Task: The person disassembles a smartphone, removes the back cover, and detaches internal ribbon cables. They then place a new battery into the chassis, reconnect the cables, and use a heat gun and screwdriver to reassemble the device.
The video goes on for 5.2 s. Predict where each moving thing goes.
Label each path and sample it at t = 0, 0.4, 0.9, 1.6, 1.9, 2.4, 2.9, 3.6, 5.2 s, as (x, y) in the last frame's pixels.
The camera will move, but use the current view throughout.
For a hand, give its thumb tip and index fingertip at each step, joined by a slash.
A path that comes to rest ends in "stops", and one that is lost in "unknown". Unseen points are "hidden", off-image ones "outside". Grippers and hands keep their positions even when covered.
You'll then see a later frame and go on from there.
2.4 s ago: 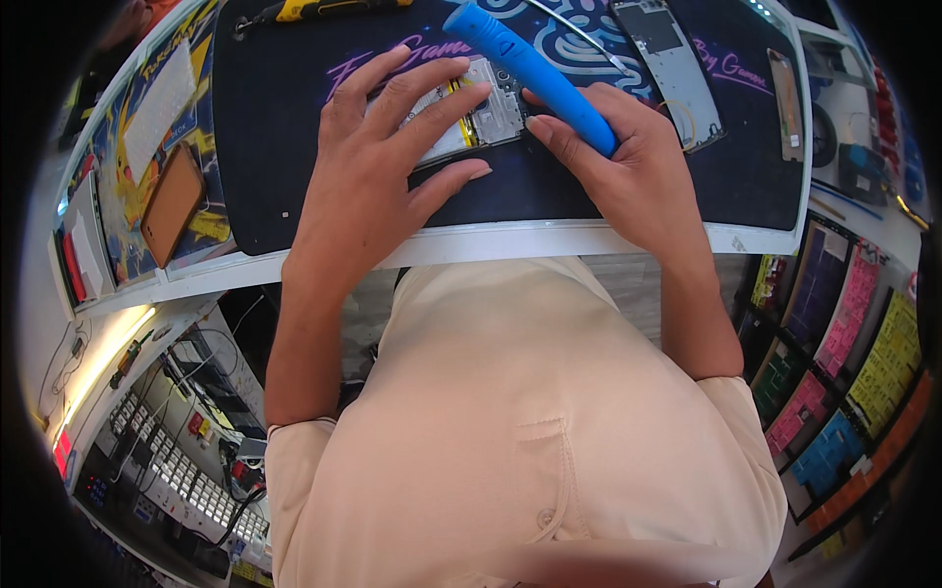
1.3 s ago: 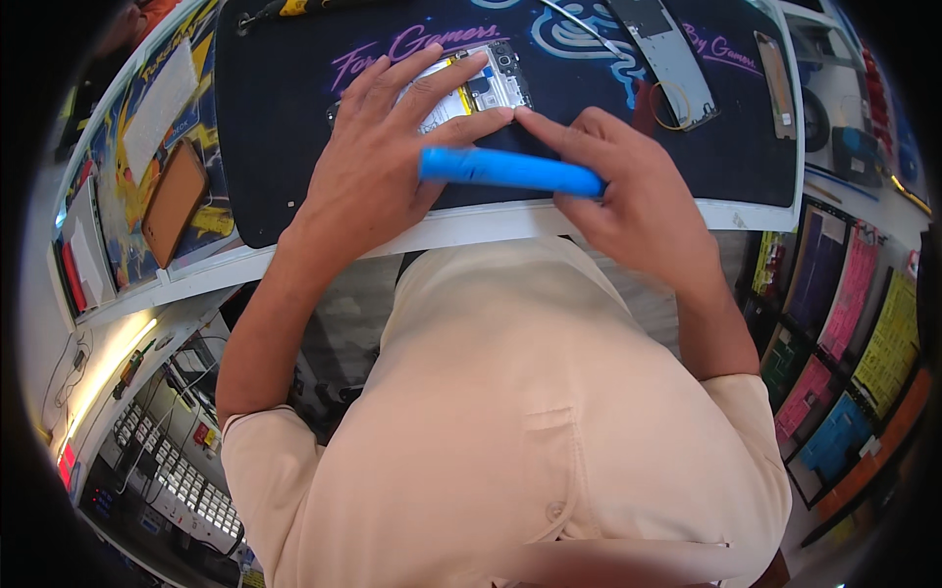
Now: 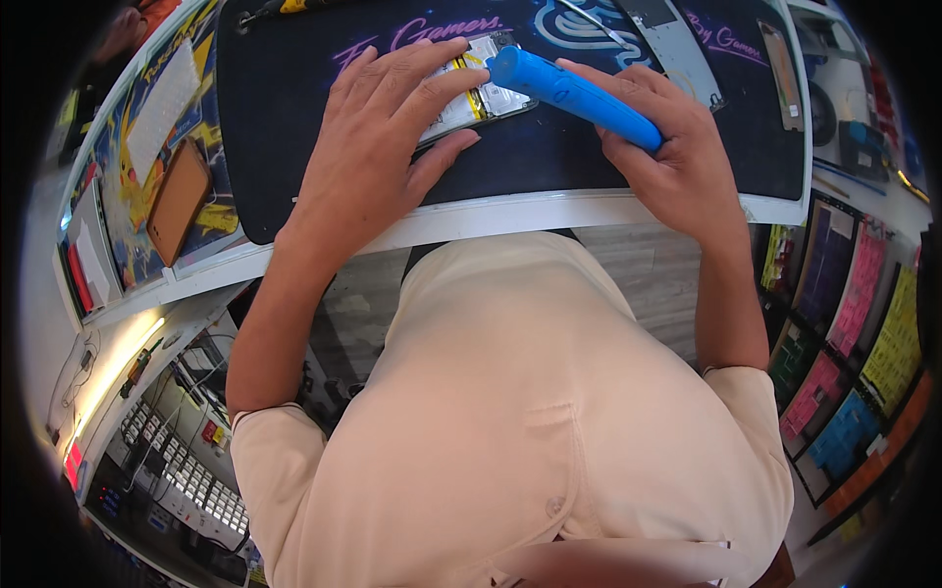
blue electric screwdriver: (580, 98) (508, 177) (732, 59) (517, 79) (478, 124) (765, 47) (727, 55) (761, 76) hidden
left hand: (461, 134)/(485, 84) (444, 138)/(474, 97) (410, 136)/(451, 106) (421, 142)/(456, 113) (425, 151)/(433, 122) (456, 145)/(480, 95) (404, 137)/(400, 74) (280, 348)/(264, 343) (226, 450)/(223, 454)
right hand: (617, 135)/(568, 66) (582, 157)/(520, 96) (673, 113)/(652, 63) (568, 118)/(503, 52) (548, 127)/(488, 74) (753, 75)/(764, 59) (733, 95)/(741, 83) (761, 7)/(763, 4) (197, 428)/(199, 421)

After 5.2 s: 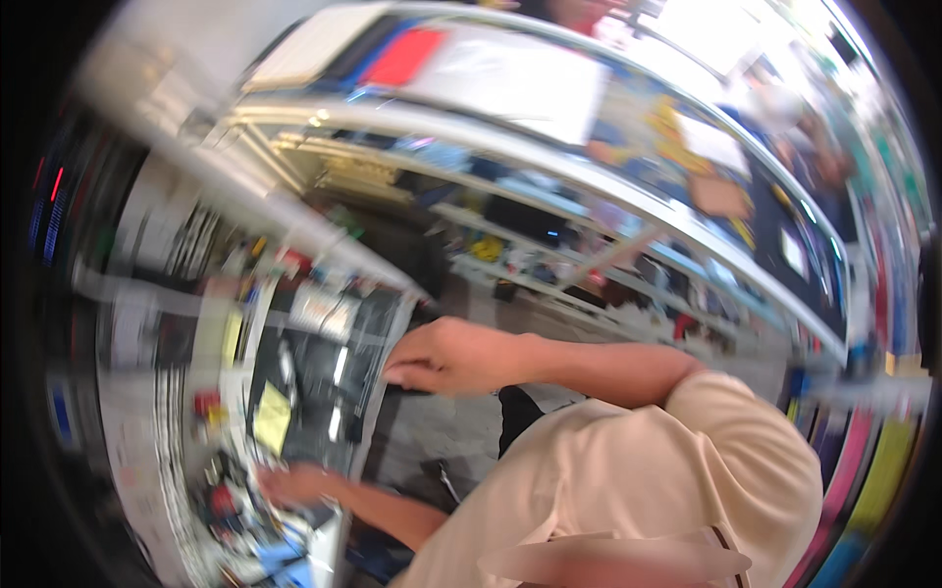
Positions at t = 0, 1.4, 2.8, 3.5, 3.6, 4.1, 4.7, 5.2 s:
slim silver precision screwdriver: hidden (816, 298) (836, 255) (834, 241) (829, 244) (806, 258) (811, 252) (823, 255)
left hand: (267, 448)/(250, 450) (818, 255)/(818, 251) (821, 251)/(820, 246) (814, 234)/(813, 228) (812, 235)/(811, 227) (784, 255)/(777, 253) (764, 262)/(755, 260) (803, 251)/(797, 248)
right hand: (400, 378)/(395, 373) (814, 299)/(813, 290) (837, 262)/(839, 251) (835, 249)/(835, 238) (831, 250)/(829, 241) (809, 262)/(810, 253) (814, 258)/(813, 246) (825, 263)/(826, 251)

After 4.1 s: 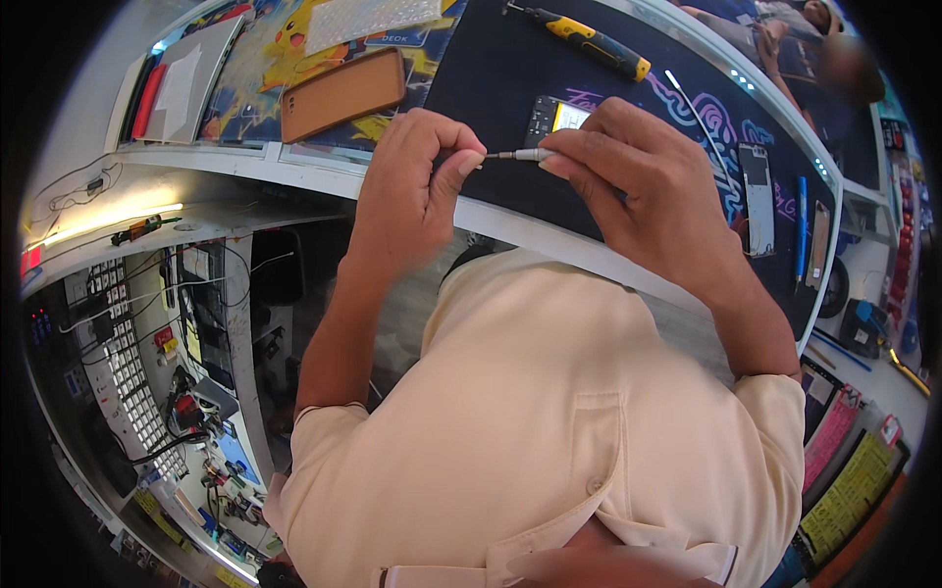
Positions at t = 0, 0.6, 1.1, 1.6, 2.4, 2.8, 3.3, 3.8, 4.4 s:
slim silver precision screwdriver: (542, 154) (516, 142) (584, 144) (681, 154) (668, 120) (662, 121) hidden hidden hidden
left hand: (474, 154)/(464, 151) (335, 199)/(342, 191) (440, 151)/(460, 140) (591, 138)/(591, 133) (627, 122)/(631, 119) (614, 125)/(621, 114) (613, 160)/(622, 107) (612, 187)/(613, 117) (616, 187)/(613, 118)
right hand: (566, 163)/(561, 141) (540, 155)/(523, 125) (604, 167)/(594, 132) (697, 171)/(706, 146) (696, 129)/(689, 113) (690, 125)/(681, 109) (681, 138)/(678, 127) (678, 125)/(674, 121) (680, 133)/(674, 131)

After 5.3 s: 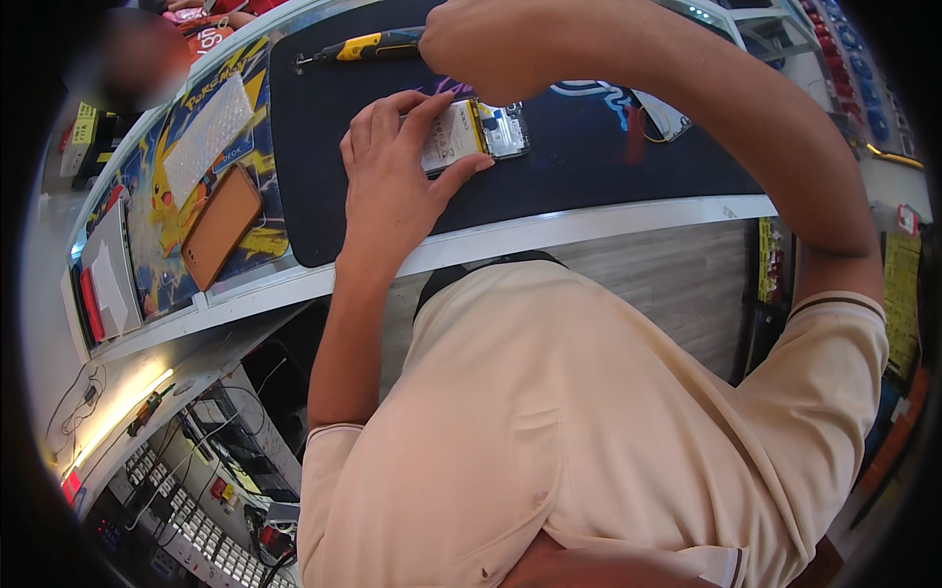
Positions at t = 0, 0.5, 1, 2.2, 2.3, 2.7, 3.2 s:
slim silver precision screwdriver: hidden (722, 68) (734, 139) (539, 105) (538, 102) (570, 89) (587, 73)
left hand: (486, 165)/(443, 100) (609, 113)/(610, 103) (635, 93)/(632, 83) (443, 101)/(463, 93) (449, 99)/(467, 91) (506, 98)/(495, 89) (487, 86)/(475, 68)
right hand: (503, 77)/(497, 76) (720, 73)/(714, 66) (735, 141)/(729, 141) (540, 124)/(530, 101) (543, 120)/(533, 101) (573, 94)/(567, 90) (579, 86)/(582, 73)

